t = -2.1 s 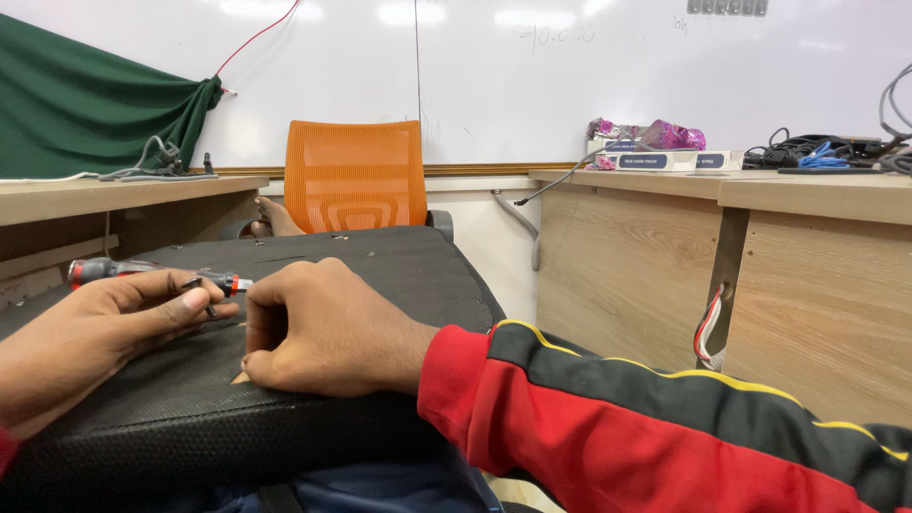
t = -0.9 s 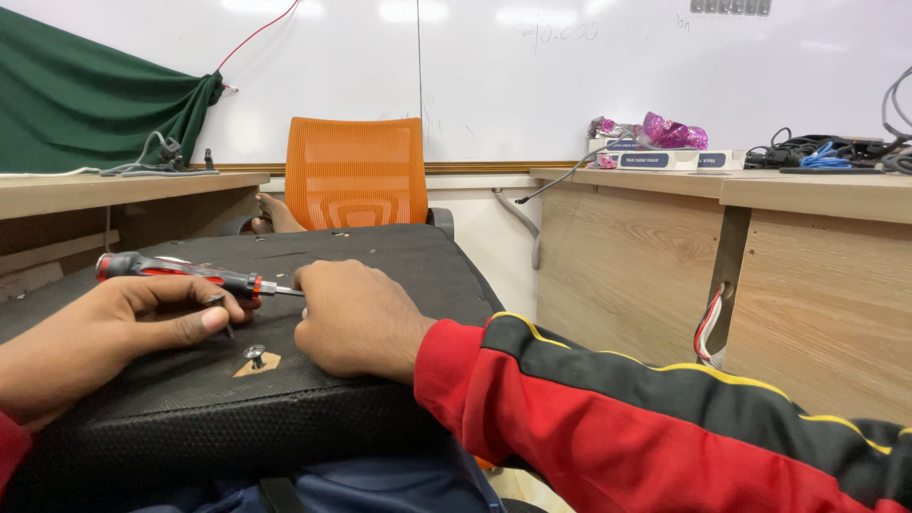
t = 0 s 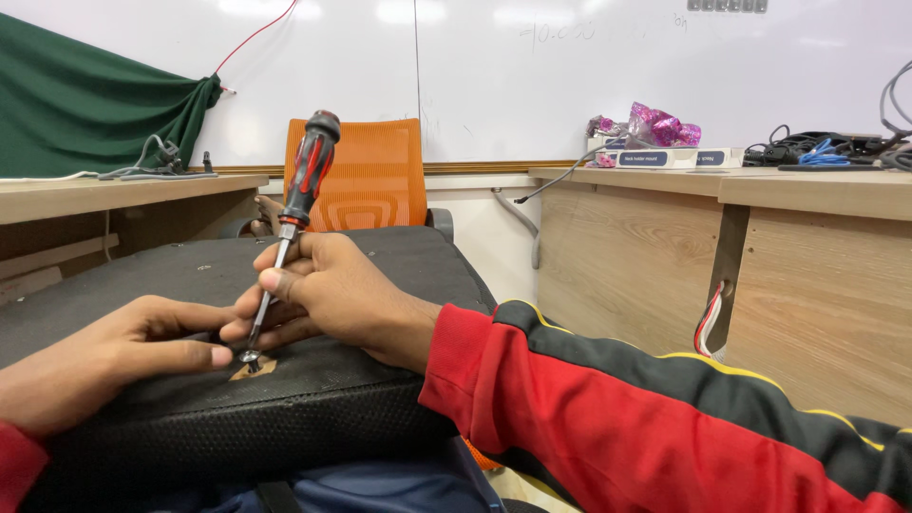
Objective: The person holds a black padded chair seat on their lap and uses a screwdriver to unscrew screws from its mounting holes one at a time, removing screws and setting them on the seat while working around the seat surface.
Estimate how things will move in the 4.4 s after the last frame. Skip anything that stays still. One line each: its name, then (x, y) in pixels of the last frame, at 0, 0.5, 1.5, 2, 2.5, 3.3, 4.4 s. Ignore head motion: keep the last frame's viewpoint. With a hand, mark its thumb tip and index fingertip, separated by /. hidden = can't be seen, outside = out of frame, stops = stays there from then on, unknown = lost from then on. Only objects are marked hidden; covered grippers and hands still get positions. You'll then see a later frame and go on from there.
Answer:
red and black screwdriver: (296, 208) (269, 198) (272, 200) (227, 205) (256, 202) (310, 196) (281, 198)
silver-headed screw: (251, 361) (265, 361) (265, 360) (275, 357) (273, 357) hidden hidden
left hand: (217, 359)/(243, 338) (251, 368)/(247, 363) (259, 364)/(254, 360) (265, 362)/(257, 355) (266, 361)/(262, 354) (324, 347)/(323, 346) (298, 362)/(309, 333)
right hand: (267, 269)/(260, 266) (257, 281)/(253, 274) (249, 280)/(258, 268) (238, 295)/(268, 275) (263, 281)/(246, 278) (300, 280)/(295, 280) (264, 285)/(282, 269)

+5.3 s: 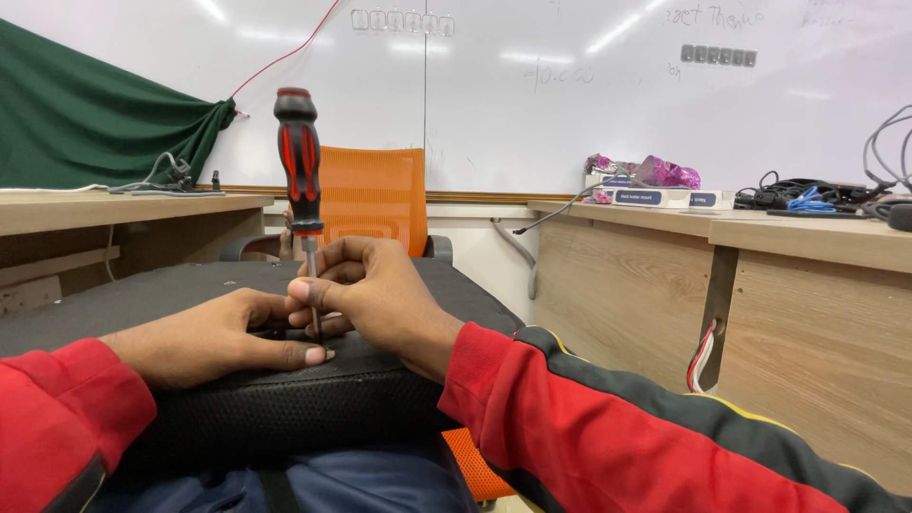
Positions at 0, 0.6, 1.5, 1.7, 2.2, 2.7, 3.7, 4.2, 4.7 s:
red and black screwdriver: (305, 208) (325, 217) (343, 210) (348, 212) (337, 215) (348, 213) (342, 215) (347, 212) (352, 209)
black padded chair seat: (282, 339) (279, 333) (291, 324) (299, 323) (303, 322) stops
left hand: (320, 355)/(328, 333) (333, 360)/(336, 339) (341, 346)/(350, 330) (341, 343)/(353, 325) (344, 347)/(342, 324) (344, 346)/(343, 333) (320, 324)/(318, 312) (326, 312)/(327, 309) (343, 300)/(342, 300)
right hand: (306, 279)/(299, 274) (323, 270)/(302, 272) (331, 269)/(332, 272) (333, 267)/(332, 270) (330, 272)/(327, 271) (341, 276)/(332, 273) (334, 281)/(327, 276) (342, 268)/(332, 275) (344, 268)/(336, 270)

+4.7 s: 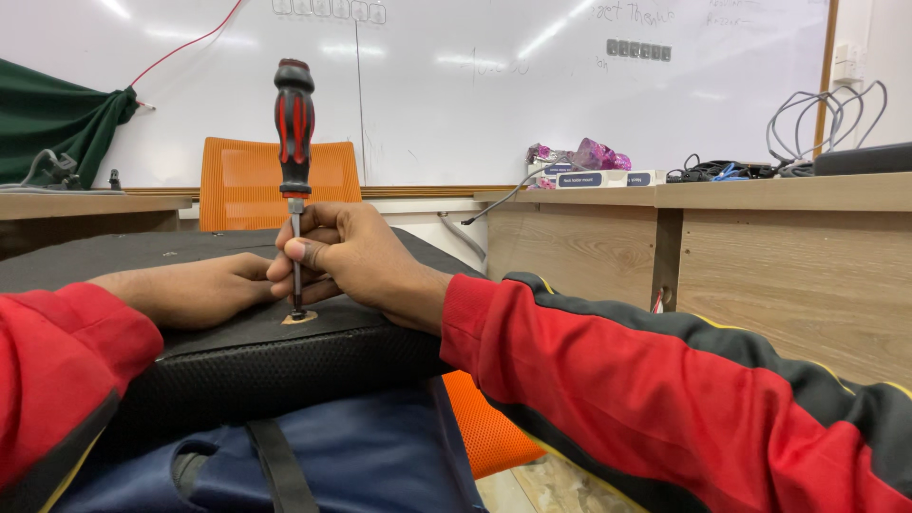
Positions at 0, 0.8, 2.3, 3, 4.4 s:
red and black screwdriver: (295, 177) (294, 187) (292, 187) (280, 189) (283, 189)
left hand: (292, 285)/(291, 288) (279, 288)/(307, 262) (290, 294)/(294, 303) (284, 297)/(286, 306) (293, 290)/(295, 306)
right hand: (290, 241)/(282, 244) (281, 235)/(252, 246) (284, 235)/(248, 248) (283, 246)/(270, 252) (278, 253)/(274, 251)

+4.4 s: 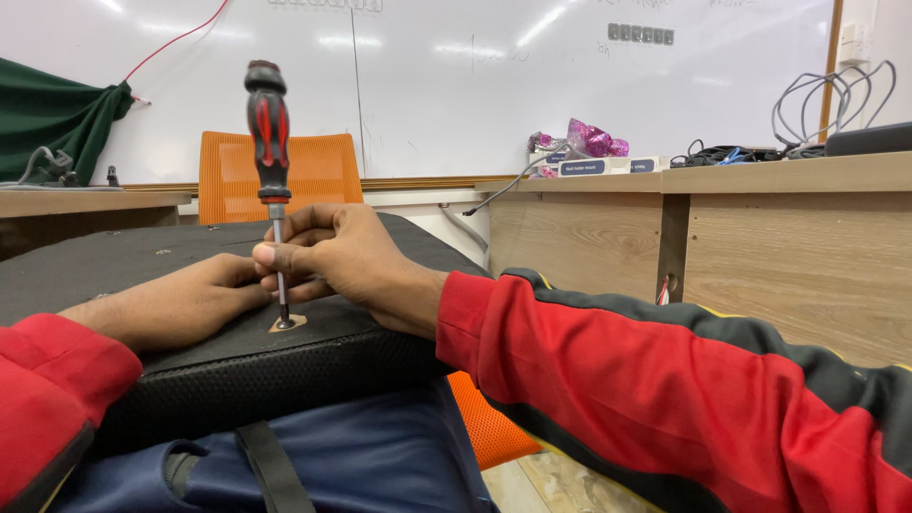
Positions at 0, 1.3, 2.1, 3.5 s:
right hand: (269, 248)/(266, 246) (256, 241)/(240, 248) (265, 235)/(246, 245) (264, 235)/(261, 248)

